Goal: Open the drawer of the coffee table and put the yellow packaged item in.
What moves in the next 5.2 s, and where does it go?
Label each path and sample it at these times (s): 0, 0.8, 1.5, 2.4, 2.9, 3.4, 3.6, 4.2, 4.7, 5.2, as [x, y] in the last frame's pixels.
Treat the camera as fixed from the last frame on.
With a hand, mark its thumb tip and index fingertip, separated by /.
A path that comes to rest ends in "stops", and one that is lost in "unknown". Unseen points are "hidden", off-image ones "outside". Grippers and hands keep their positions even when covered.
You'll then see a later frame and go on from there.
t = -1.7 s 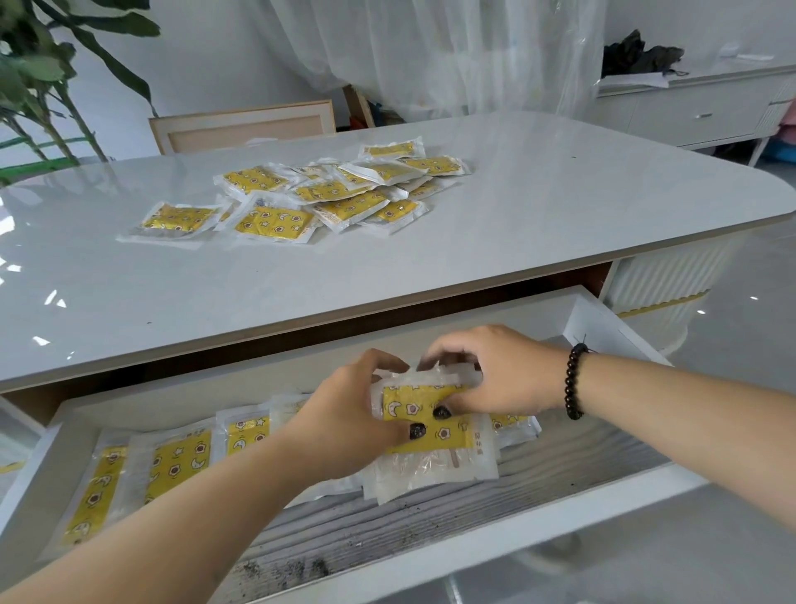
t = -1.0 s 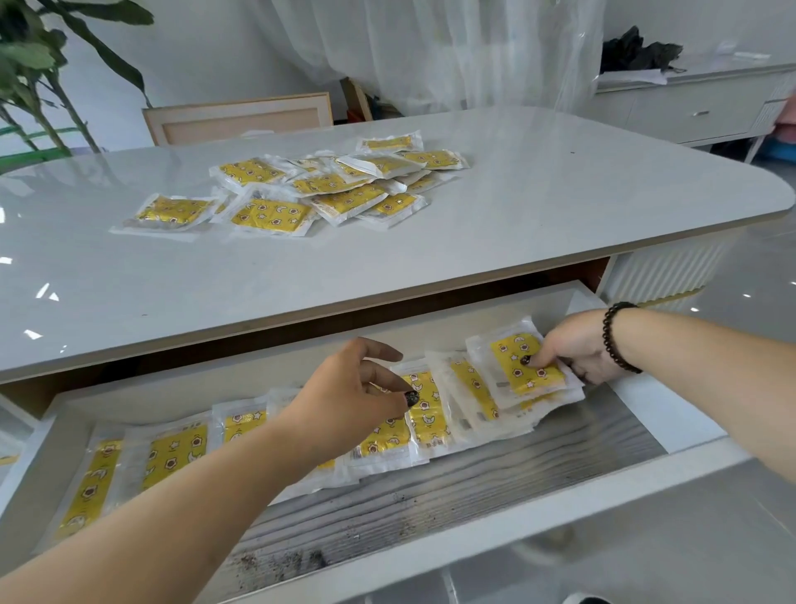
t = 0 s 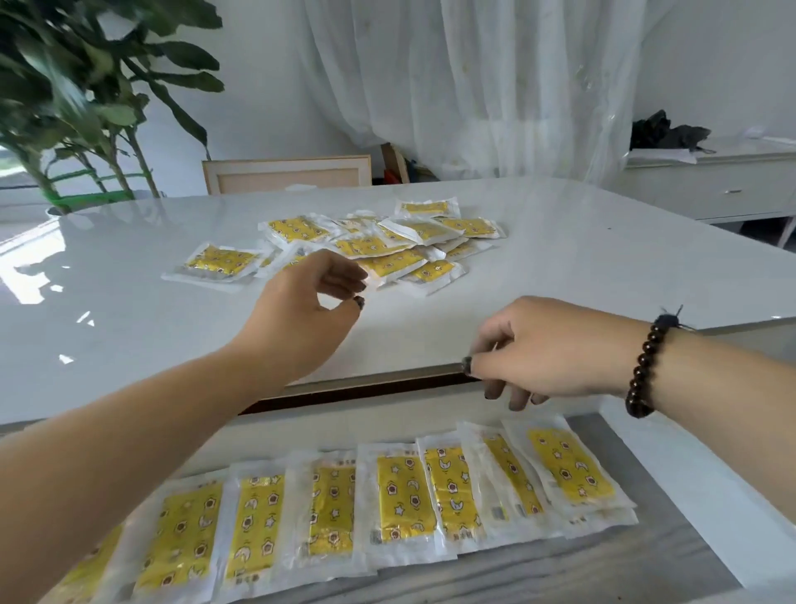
bunch of yellow packets: [294, 258] [301, 251] [280, 261] [269, 252] [288, 256] [308, 278] [313, 283] [324, 277] [317, 284] [325, 285]
yellow packet: [367, 247] [358, 248] [374, 262] hidden hidden hidden hidden hidden hidden hidden
bunch of yellow packets: [396, 264] hidden hidden [381, 254] [391, 238] [357, 219] [409, 221] [366, 210] [324, 237] [342, 252]
left hand: [358, 298]/[367, 276] [308, 263]/[272, 231] [266, 247]/[266, 253] [254, 235]/[238, 244] [274, 245]/[279, 221] [296, 242]/[317, 262] [306, 237]/[327, 268] [315, 246]/[325, 272] [279, 217]/[323, 243] [317, 270]/[333, 270]
right hand: [464, 362]/[465, 380] [376, 259]/[385, 268] [377, 268]/[398, 257] [359, 257]/[388, 239] [401, 249]/[393, 238] [362, 221]/[362, 209] [432, 204]/[433, 207] [379, 214]/[375, 215] [349, 281]/[316, 239] [342, 254]/[370, 205]

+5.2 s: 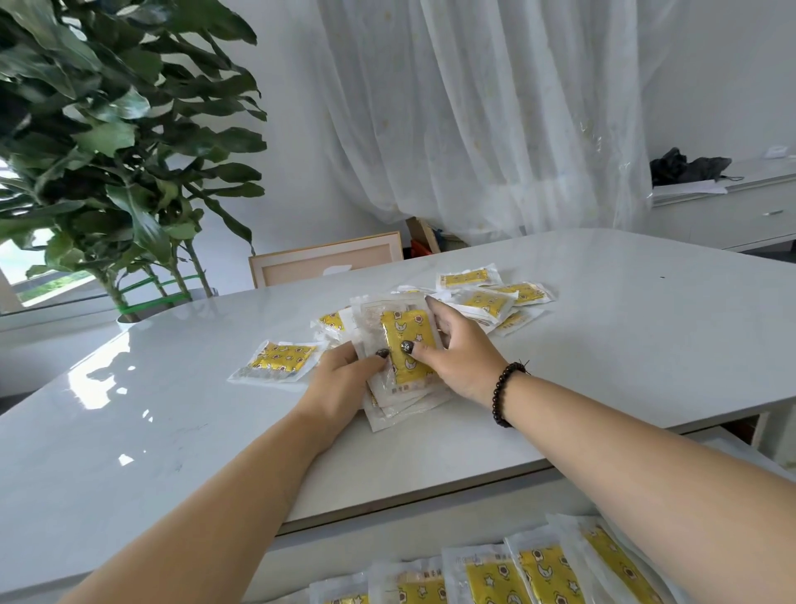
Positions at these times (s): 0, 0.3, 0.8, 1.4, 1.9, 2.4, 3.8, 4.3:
bunch of yellow packets: [392, 380] [393, 376] [387, 359] [419, 359] [669, 570] outside [604, 540] [634, 550]
bunch of yellow packets: [405, 344] [401, 341] [437, 324] [582, 406] [756, 548] [743, 538] [762, 584] [762, 584]
left hand: [380, 363]/[397, 361] [378, 356]/[390, 377] [392, 354]/[400, 370] [412, 372]/[434, 340] [657, 578]/[716, 539] outside/[676, 594] [577, 528]/[526, 470] [605, 556]/[597, 531]
right hand: [404, 344]/[422, 291] [397, 346]/[418, 272] [423, 323]/[439, 295] [581, 412]/[548, 362] [711, 527]/[718, 514] [743, 519]/[752, 535] [662, 564]/[653, 540] [655, 546]/[643, 532]

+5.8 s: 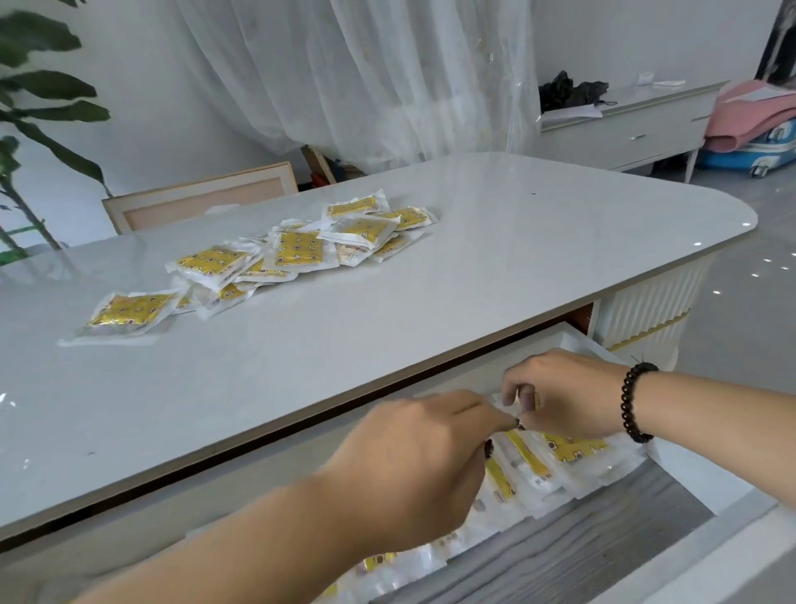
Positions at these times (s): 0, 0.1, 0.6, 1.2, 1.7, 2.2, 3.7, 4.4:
bunch of yellow packets: [210, 262] [210, 262] [210, 262] [210, 257] [194, 272] [258, 249] [253, 270] [259, 265]
yellow packet: [300, 248] [300, 248] [300, 248] [286, 256] [294, 268] [307, 266] [314, 249] [263, 260]
left hand: [478, 446]/[516, 420] [428, 396]/[465, 378] [242, 312]/[230, 270] [194, 296]/[206, 281] [188, 274]/[174, 286] [223, 285]/[200, 253] [234, 288]/[237, 263] [233, 272]/[234, 262]
right hand: [510, 407]/[495, 403] [500, 402]/[483, 411] [284, 282]/[256, 289] [284, 260]/[285, 271] [262, 281]/[281, 268] [279, 287]/[295, 240] [334, 236]/[313, 215] [271, 269]/[267, 236]

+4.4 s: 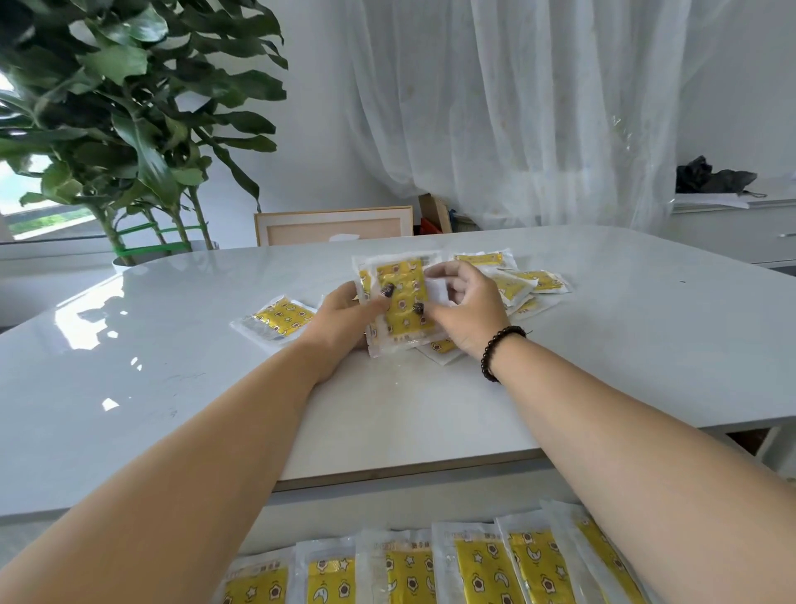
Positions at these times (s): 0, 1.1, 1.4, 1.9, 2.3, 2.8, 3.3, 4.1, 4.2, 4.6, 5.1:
bunch of yellow packets: [400, 300] [290, 291] [286, 274] [357, 278] [344, 272] [351, 297] [400, 307] [374, 307] [378, 304] [382, 298] [372, 295]
yellow packet: [284, 316] [285, 289] [286, 281] hidden hidden hidden hidden hidden hidden hidden hidden
bunch of yellow packets: [444, 345] [426, 316] [430, 316] [433, 303] [429, 288] [435, 286] [492, 275] [415, 279] [423, 277] [429, 278] [450, 278]
left hand: [386, 304]/[388, 295] [293, 314]/[290, 320] [294, 286]/[292, 292] [360, 287]/[369, 277] [349, 281]/[356, 273] [350, 304]/[360, 277] [375, 297]/[390, 307] [359, 281]/[376, 294] [360, 279]/[378, 291] [383, 280]/[405, 294] [363, 288]/[377, 253]
right hand: [420, 309]/[426, 278] [403, 329]/[447, 294] [408, 333]/[451, 290] [440, 276]/[426, 281] [434, 283]/[432, 285] [447, 274]/[442, 271] [512, 272]/[509, 268] [410, 309]/[410, 288] [416, 301]/[419, 283] [416, 289]/[424, 281] [432, 283]/[455, 253]

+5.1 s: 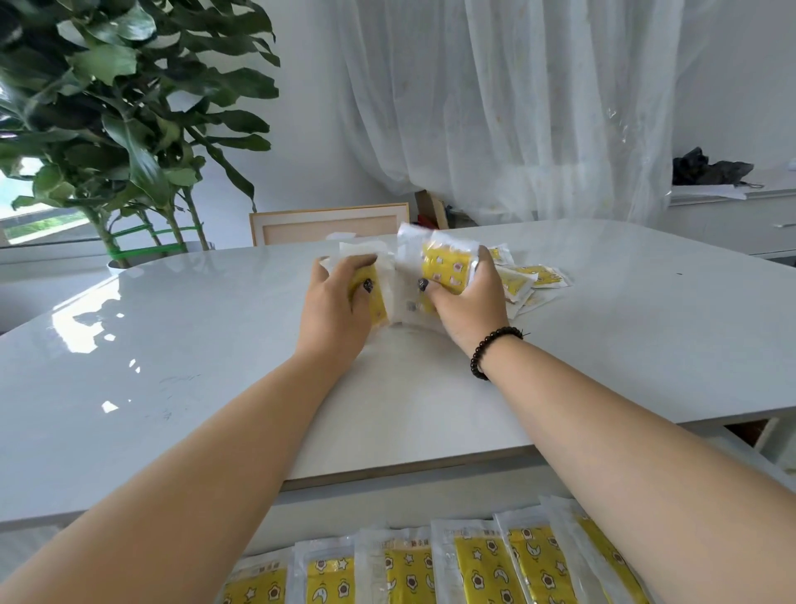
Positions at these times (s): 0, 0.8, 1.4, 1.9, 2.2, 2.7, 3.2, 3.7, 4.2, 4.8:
bunch of yellow packets: [367, 293] [367, 289] [380, 292] [374, 292] [375, 295] [538, 540] [412, 588] [434, 593] [425, 576] [429, 553]
bunch of yellow packets: [445, 274] [460, 283] [588, 497] [604, 565] [596, 549] [626, 581] [599, 550] [582, 556] [575, 559] [585, 533]
left hand: [358, 286]/[371, 250] [377, 303]/[333, 228] [388, 307]/[375, 248] [391, 311]/[377, 252] [392, 312]/[376, 253] [587, 584]/[603, 455] [445, 577]/[426, 485] outside/[443, 511] outside/[438, 597] [401, 341]/[413, 328]
right hand: [427, 280]/[450, 249] [448, 282]/[508, 225] [573, 486]/[560, 415] [576, 535]/[578, 487] [570, 520]/[600, 470] [568, 524]/[588, 487] [576, 521]/[584, 487] [566, 562]/[560, 482] outside/[534, 516] [467, 429]/[453, 433]

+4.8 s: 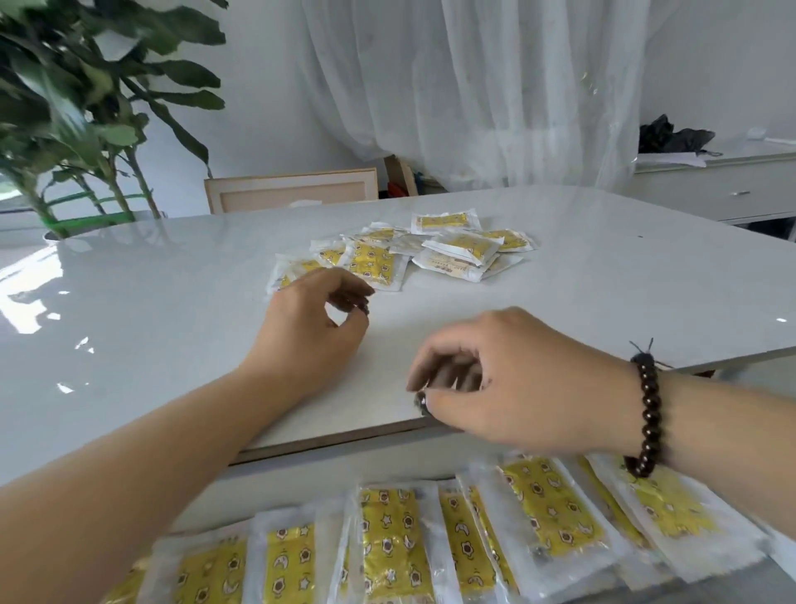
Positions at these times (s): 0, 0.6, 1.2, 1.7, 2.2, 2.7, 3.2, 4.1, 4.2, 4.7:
pile of yellow packets: [348, 264] [356, 265] [332, 321] [319, 359] stops
pile of yellow packets: [469, 253] [463, 252] [447, 285] [429, 332] [429, 332] [429, 332] [429, 332] [429, 332] [429, 332] hidden
yellow packet: [377, 234] [377, 234] [377, 234] [377, 234] [384, 238] [347, 252] [325, 274] [198, 220] [179, 215] [203, 326]
small stack of yellow packets: [444, 220] [444, 220] [444, 220] [444, 220] [438, 224] [449, 236] [451, 258] [428, 200] [434, 193] [433, 279]
left hand: [358, 306]/[370, 291] [373, 264]/[361, 240] [366, 322]/[351, 277] [304, 257]/[300, 273] [391, 262]/[381, 249] [325, 264]/[335, 265] [286, 267]/[262, 259] [131, 206]/[141, 211] [81, 200]/[91, 200] [173, 349]/[167, 343]
right hand: [420, 390]/[407, 395] [421, 255]/[435, 243] [392, 311]/[400, 282] [410, 259]/[433, 240] [410, 254]/[429, 235] [439, 251]/[456, 250] [445, 235]/[485, 205] [436, 191]/[444, 179] [439, 186]/[457, 175] [400, 274]/[465, 284]

